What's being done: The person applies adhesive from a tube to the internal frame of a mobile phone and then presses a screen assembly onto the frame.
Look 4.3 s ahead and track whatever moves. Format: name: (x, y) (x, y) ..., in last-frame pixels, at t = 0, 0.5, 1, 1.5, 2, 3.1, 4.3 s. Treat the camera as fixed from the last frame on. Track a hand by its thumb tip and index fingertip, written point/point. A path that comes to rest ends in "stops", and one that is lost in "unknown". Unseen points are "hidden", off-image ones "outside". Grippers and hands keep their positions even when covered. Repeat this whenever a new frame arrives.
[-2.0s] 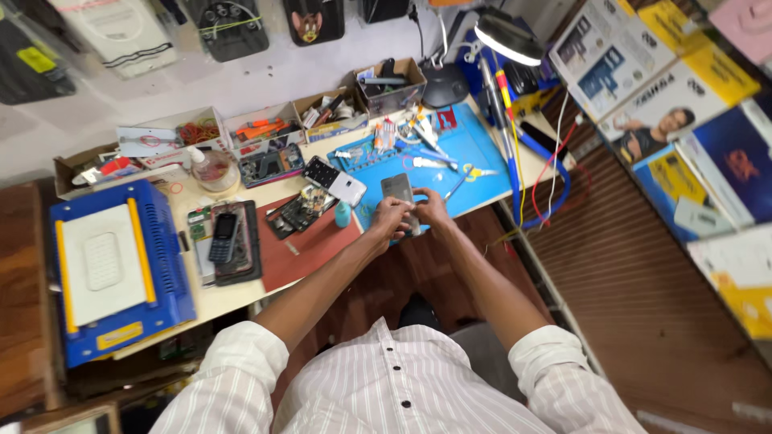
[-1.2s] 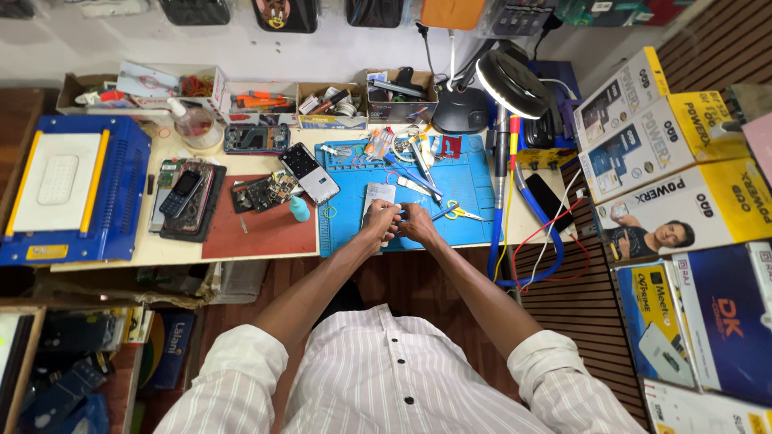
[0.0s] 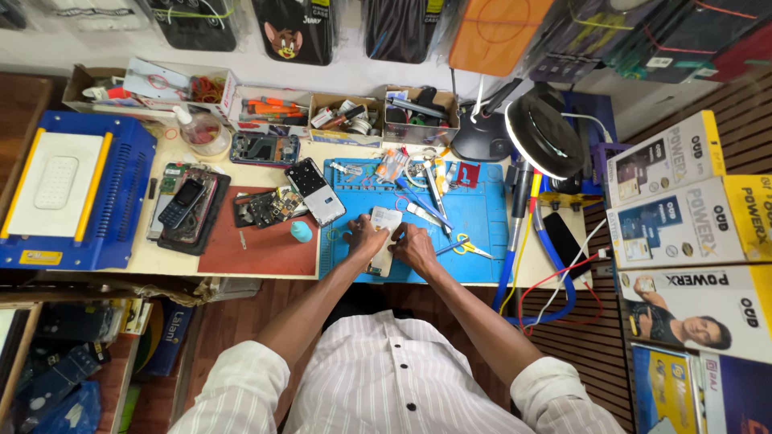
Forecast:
phone screen assembly with orange flex cable: (382, 239) (384, 245) (389, 241) (393, 260) (395, 253) (397, 230) (396, 229)
left hand: (388, 232)/(367, 219) (381, 230)/(365, 217) (384, 223)/(374, 218) (392, 228)/(378, 220) (390, 225)/(375, 205) (393, 207)/(382, 187) (365, 192)/(395, 188)
right hand: (390, 247)/(397, 240) (390, 247)/(396, 242) (391, 242)/(402, 241) (392, 252)/(410, 257) (399, 247)/(412, 245) (399, 220)/(411, 226) (402, 222)/(409, 225)

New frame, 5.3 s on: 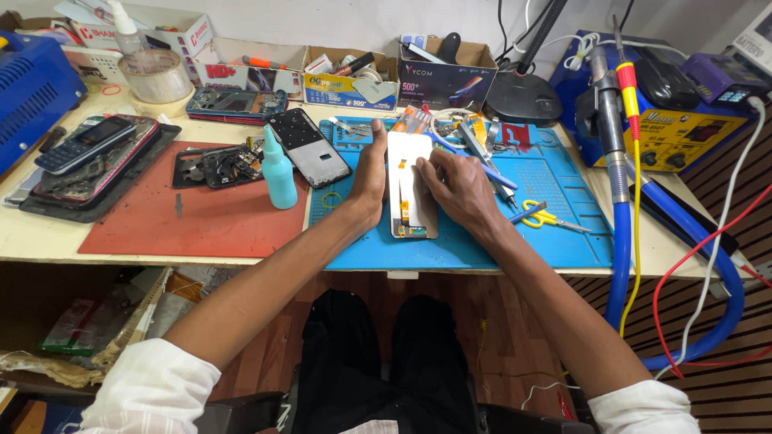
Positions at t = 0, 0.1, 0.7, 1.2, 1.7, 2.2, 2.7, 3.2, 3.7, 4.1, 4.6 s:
phone screen assembly with orange flex cable: (411, 186) (412, 185) (421, 173) (419, 165) (415, 157) (413, 158) (414, 154) (432, 147) (432, 143) (430, 146) (328, 160)
left hand: (375, 123)/(414, 145) (401, 137)/(413, 144) (410, 148)/(410, 134) (402, 137)/(411, 136) (394, 131)/(401, 134) (396, 129)/(403, 130) (395, 131)/(399, 130) (402, 135)/(420, 144) (412, 134)/(416, 131) (407, 139)/(409, 124) (149, 211)/(209, 150)
right hand: (419, 163)/(433, 177) (419, 161)/(432, 174) (433, 157)/(439, 143) (437, 149)/(450, 130) (420, 184)/(427, 152) (449, 142)/(440, 123) (419, 193)/(434, 118) (447, 140)/(434, 151) (478, 124)/(444, 150) (476, 122)/(450, 150) (444, 104)/(404, 135)

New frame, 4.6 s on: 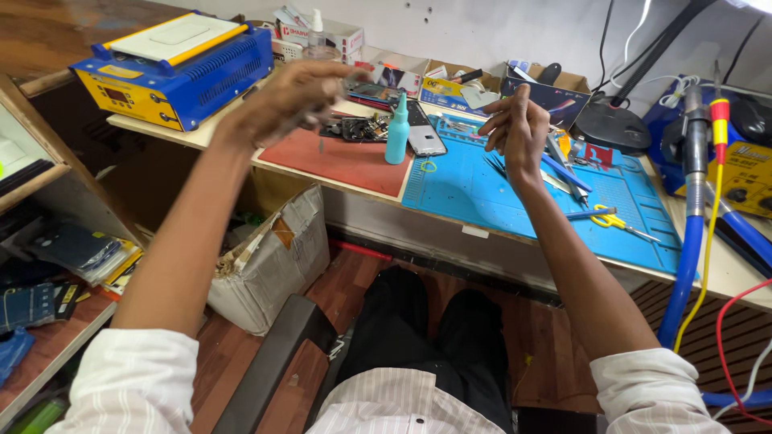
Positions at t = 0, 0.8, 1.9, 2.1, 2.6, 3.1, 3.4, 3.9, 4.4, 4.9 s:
phone screen assembly with orange flex cable: (432, 128) (332, 127) stops
left hand: (336, 92)/(362, 81) (389, 62)/(393, 54) (463, 143)/(460, 150) (457, 154)/(454, 155) (464, 157)/(463, 155) (434, 139)/(446, 103) (385, 132)/(379, 88) (320, 103)/(316, 73) (393, 104)/(397, 89) (469, 187)/(458, 185)
right hand: (526, 87)/(488, 113) (572, 155)/(557, 141) (477, 145)/(462, 126) (472, 153)/(452, 133) (478, 150)/(464, 131) (448, 129)/(440, 121) (395, 106)/(381, 101) (314, 91)/(304, 83) (402, 99)/(393, 77) (443, 127)/(452, 113)

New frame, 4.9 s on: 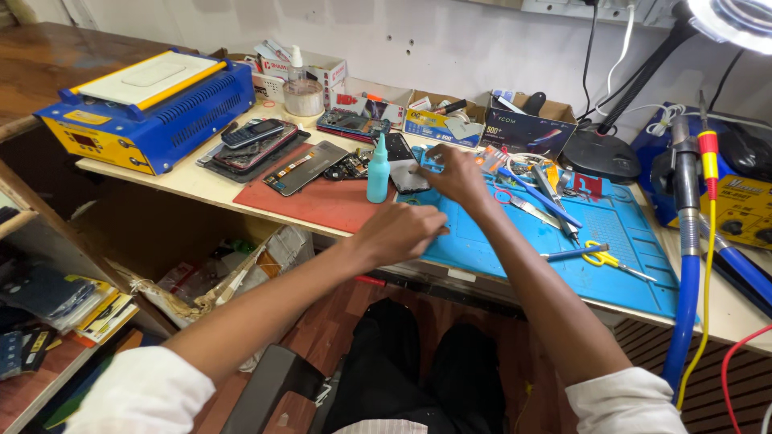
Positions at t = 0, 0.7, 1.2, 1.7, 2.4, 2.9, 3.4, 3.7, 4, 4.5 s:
black and silver phone frame: (404, 165) (420, 157) (430, 169) (461, 152) (464, 201) (457, 211) (462, 201) (469, 202) stops
white and red adhesive tube: hidden hidden hidden hidden hidden hidden hidden hidden (409, 103) (446, 104)
left hand: (442, 235)/(430, 232) (449, 232)/(435, 229) (438, 202)/(444, 201) (455, 168)/(433, 154) (448, 154)/(482, 175) (437, 153)/(470, 167) (437, 136)/(469, 154) (435, 133)/(467, 142) (435, 132)/(460, 142) (429, 129)/(459, 141)
right hand: (417, 167)/(426, 151) (417, 154)/(430, 139) (434, 177)/(455, 163) (466, 172)/(472, 156) (559, 176)/(545, 158) (579, 175)/(579, 161) (466, 130)/(464, 122) (426, 97)/(421, 97) (417, 99)/(419, 94) (466, 102)/(463, 101)

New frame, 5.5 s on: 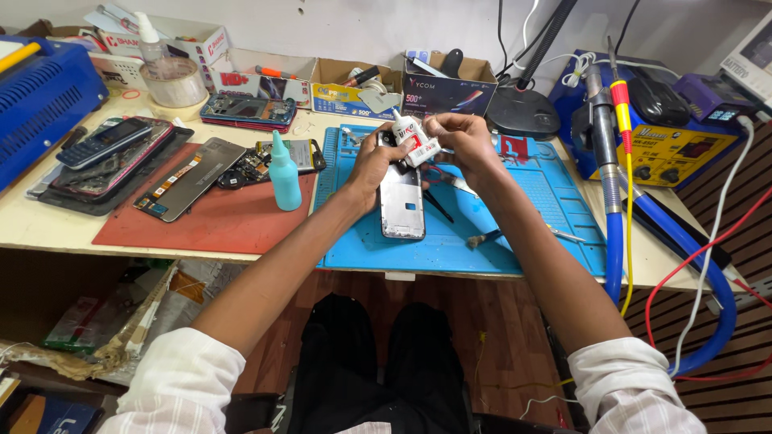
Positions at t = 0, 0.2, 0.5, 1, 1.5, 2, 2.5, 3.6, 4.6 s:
black and silver phone frame: (402, 187) (401, 187) (402, 189) (401, 186) (397, 201) (398, 204) (393, 210) stops
white and red adhesive tube: (415, 140) (416, 137) (414, 139) (409, 135) (420, 149) (425, 171) (421, 176) stops
left hand: (411, 144)/(409, 129) (412, 141)/(404, 123) (414, 149)/(407, 123) (415, 147)/(413, 123) (416, 149)/(429, 126) (435, 159)/(435, 147) (432, 164)/(437, 149) (433, 165)/(438, 150) (433, 168)/(443, 147)
right hand: (430, 123)/(423, 126) (441, 109)/(436, 108) (434, 86)/(429, 80) (403, 47)/(390, 39) (427, 102)/(417, 108) (444, 146)/(443, 143) (445, 151)/(442, 152) (450, 149)/(451, 147) (471, 147)/(466, 148)

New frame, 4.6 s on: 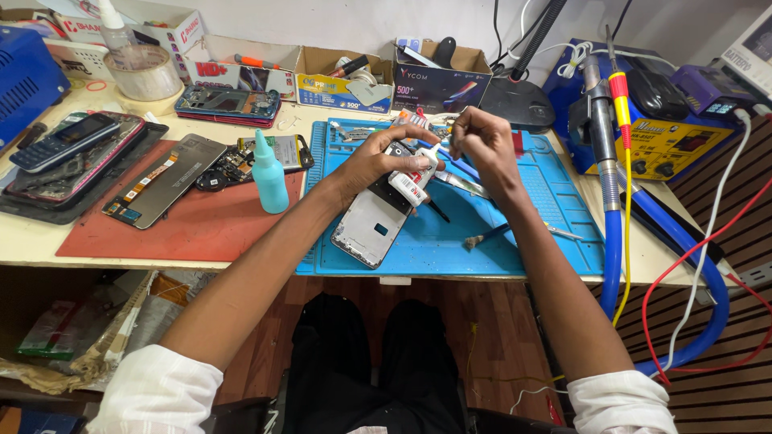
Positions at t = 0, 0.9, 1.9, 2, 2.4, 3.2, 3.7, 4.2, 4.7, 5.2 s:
black and silver phone frame: (379, 213) (390, 181) (384, 180) (384, 181) (384, 181) (382, 175) (394, 180) (398, 186) (396, 183) (397, 180)
white and red adhesive tube: (416, 175) (393, 138) (383, 134) (385, 137) (389, 145) (384, 135) (403, 142) (417, 141) (413, 126) (416, 121)
crumpled white tube: hidden hidden (357, 56) (369, 64) (411, 117) (380, 88) (358, 68) stops
left hand: (426, 165)/(436, 142) (381, 127)/(384, 122) (380, 123)/(378, 110) (380, 124)/(378, 111) (389, 125)/(386, 109) (380, 122)/(377, 109) (403, 127)/(404, 116) (420, 137)/(415, 121) (412, 137)/(406, 115) (412, 138)/(405, 112)
right hand: (466, 141)/(460, 143) (397, 72)/(382, 67) (371, 39)/(375, 33) (380, 61)/(390, 58) (429, 107)/(430, 113) (403, 37)/(401, 21) (406, 141)/(410, 126) (423, 138)/(432, 121) (431, 123)/(437, 113) (414, 149)/(417, 135)

